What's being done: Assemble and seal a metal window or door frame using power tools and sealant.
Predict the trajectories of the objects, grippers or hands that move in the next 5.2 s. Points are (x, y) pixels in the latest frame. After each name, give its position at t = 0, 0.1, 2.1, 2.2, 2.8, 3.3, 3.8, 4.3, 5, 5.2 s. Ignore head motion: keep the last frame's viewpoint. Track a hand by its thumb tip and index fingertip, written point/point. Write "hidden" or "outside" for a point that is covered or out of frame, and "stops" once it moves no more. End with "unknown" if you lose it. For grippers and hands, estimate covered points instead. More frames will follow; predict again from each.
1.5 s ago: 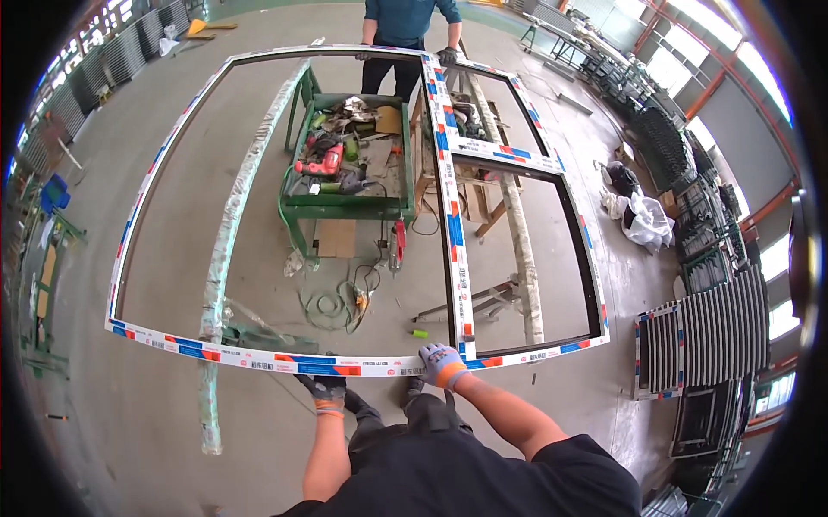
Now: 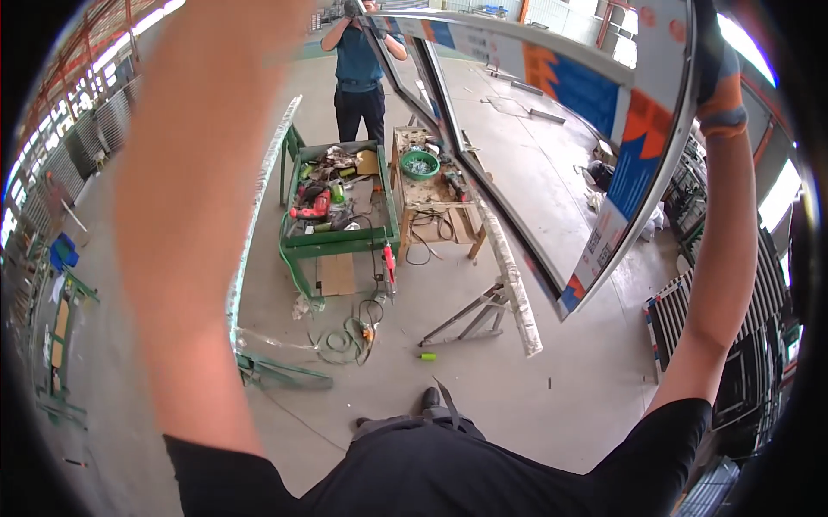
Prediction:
metal window frame with printed tape: (543, 116) (565, 132) (431, 198) (405, 227) (417, 231) (415, 202) (409, 196) (436, 198) (436, 208) (428, 202)
left hand: outside (472, 23)/outside (322, 349)/(314, 322) (306, 386)/(287, 362) outside outside outside (171, 485)/(176, 490) (148, 280)/(147, 281) (168, 280)/(168, 282)

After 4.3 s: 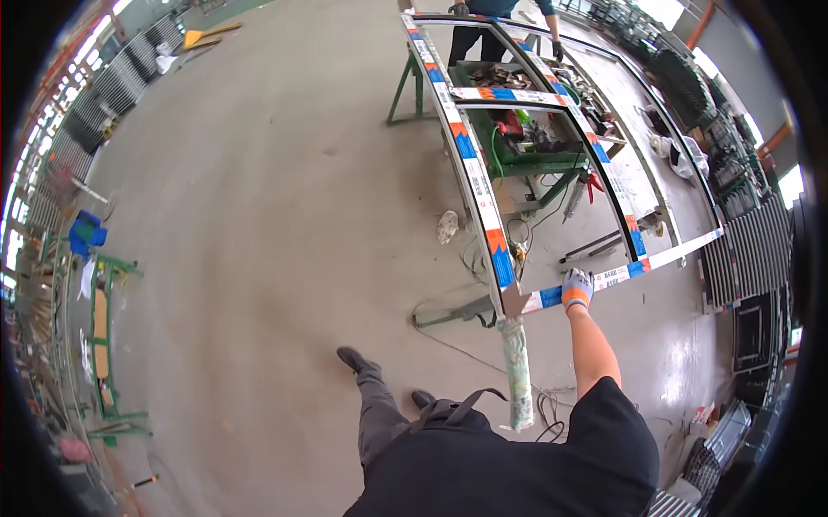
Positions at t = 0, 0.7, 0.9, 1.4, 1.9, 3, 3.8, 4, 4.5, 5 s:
green tool cart: (520, 129) (520, 129) (520, 129) (520, 129) (520, 129) (496, 123) (489, 115) (487, 115) (481, 105) (483, 106)
left hand: (349, 472)/(355, 474) (263, 228)/(262, 230) (294, 222)/(294, 225) (361, 75)/(362, 73) (455, 78)/(465, 75) (449, 77)/(454, 79) (445, 67)/(447, 65) (445, 66)/(446, 64) stops
right hand: (568, 270)/(571, 274) (549, 278)/(549, 283) (531, 229)/(535, 235) (468, 142)/(473, 146) (464, 148)/(471, 156) (467, 151)/(470, 157) (468, 147)/(472, 151) (466, 147)/(471, 151) (466, 149)/(469, 153) (479, 96)/(493, 101)

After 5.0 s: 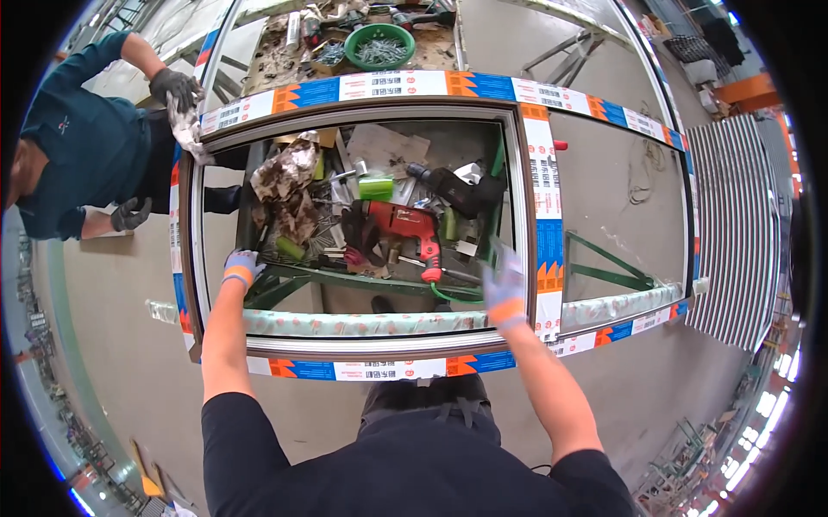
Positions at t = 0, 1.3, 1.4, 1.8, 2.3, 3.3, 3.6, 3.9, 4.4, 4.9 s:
black corded drill: (455, 189) (455, 189) (455, 189) (455, 189) (455, 189) (447, 155) (442, 158) (406, 221) (348, 384) (387, 430)
left hand: (267, 265)/(257, 257) (265, 267)/(256, 256) (268, 267)/(259, 252) (328, 322)/(323, 303) (364, 344)/(362, 325) (355, 349)/(349, 326) (358, 348)/(351, 325) (359, 348)/(350, 325) (322, 445)/(334, 390) (355, 506)/(400, 473)
right hand: (493, 267)/(510, 246) (488, 211)/(499, 203) (485, 211)/(494, 204) (484, 212)/(494, 211) (475, 206)/(507, 195) (457, 170)/(449, 140) (443, 183)/(452, 137) (425, 264)/(418, 202) (386, 471)/(347, 412) outside/(409, 494)

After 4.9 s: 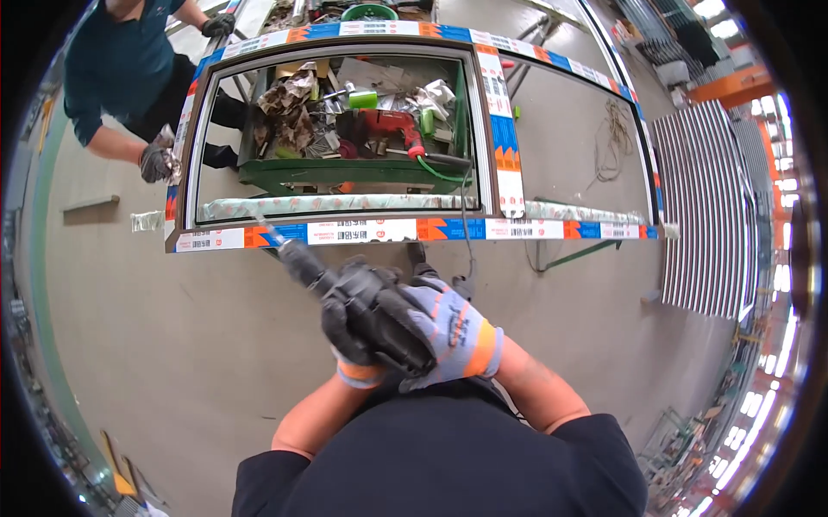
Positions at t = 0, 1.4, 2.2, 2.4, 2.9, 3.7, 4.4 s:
black corded drill: (362, 310) (422, 330) (417, 325) (416, 326) (387, 326) (366, 320) (365, 307)
left hand: (327, 304)/(378, 274) (368, 198)/(363, 189) (371, 202)/(362, 195) (373, 204)/(366, 195) (312, 199)/(314, 188) (331, 198)/(323, 194) (329, 207)/(324, 200)
right hand: (408, 380)/(388, 310) (405, 356)/(429, 332) (399, 355)/(416, 334) (400, 357)/(410, 340) (382, 358)/(385, 342) (355, 349)/(365, 328) (351, 341)/(375, 317)

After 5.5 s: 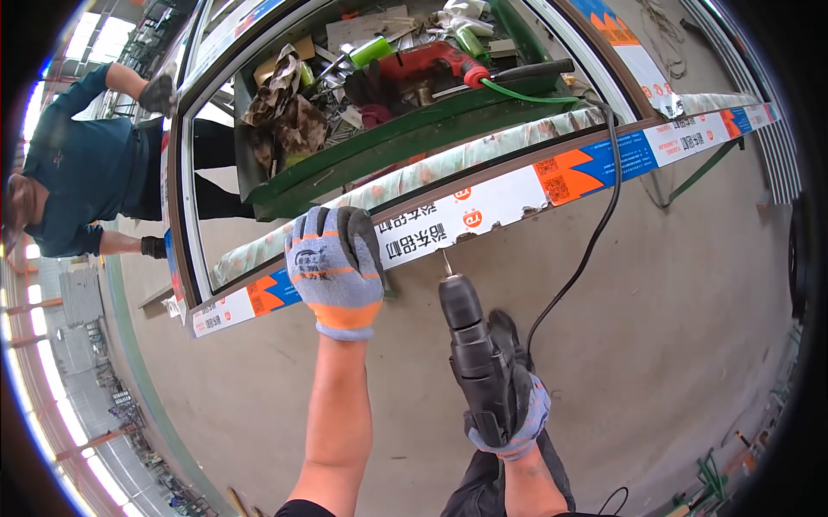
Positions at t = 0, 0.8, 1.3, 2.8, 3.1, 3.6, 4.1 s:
black corded drill: (481, 364) (482, 354) (485, 354) (336, 409) (326, 395) (329, 398) (305, 385)
left hand: (358, 219)/(353, 216) (365, 221)/(354, 215) (359, 221)/(356, 215) (201, 281)/(197, 272) (204, 282)/(205, 277) (201, 286)/(206, 286) (205, 280)/(208, 276)
right hand: (474, 403)/(501, 376) (475, 398)/(508, 362) (477, 397)/(509, 361) (348, 446)/(352, 421) (333, 434)/(336, 413) (329, 436)/(344, 413) (312, 425)/(310, 409)

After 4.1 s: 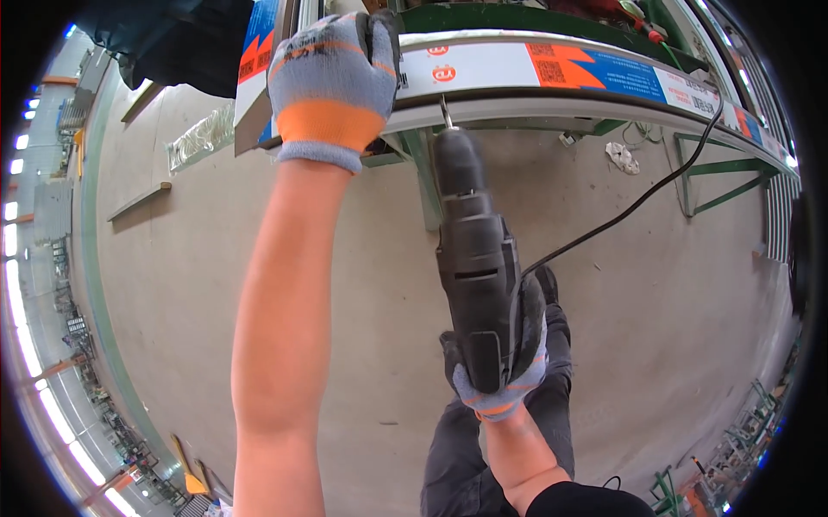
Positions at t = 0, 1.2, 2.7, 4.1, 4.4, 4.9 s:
black corded drill: (476, 265) (468, 285) (472, 271) (504, 336) (649, 408) hidden
left hand: (377, 25)/(365, 34) (375, 45)/(367, 40) (382, 57)/(367, 42) (365, 45)/(356, 39) (354, 58)/(342, 63) (488, 203)/(478, 168)
right hand: (454, 347)/(495, 306) (455, 352)/(496, 296) (453, 339)/(514, 281) (503, 388)/(552, 348) (627, 466)/(678, 397) unknown

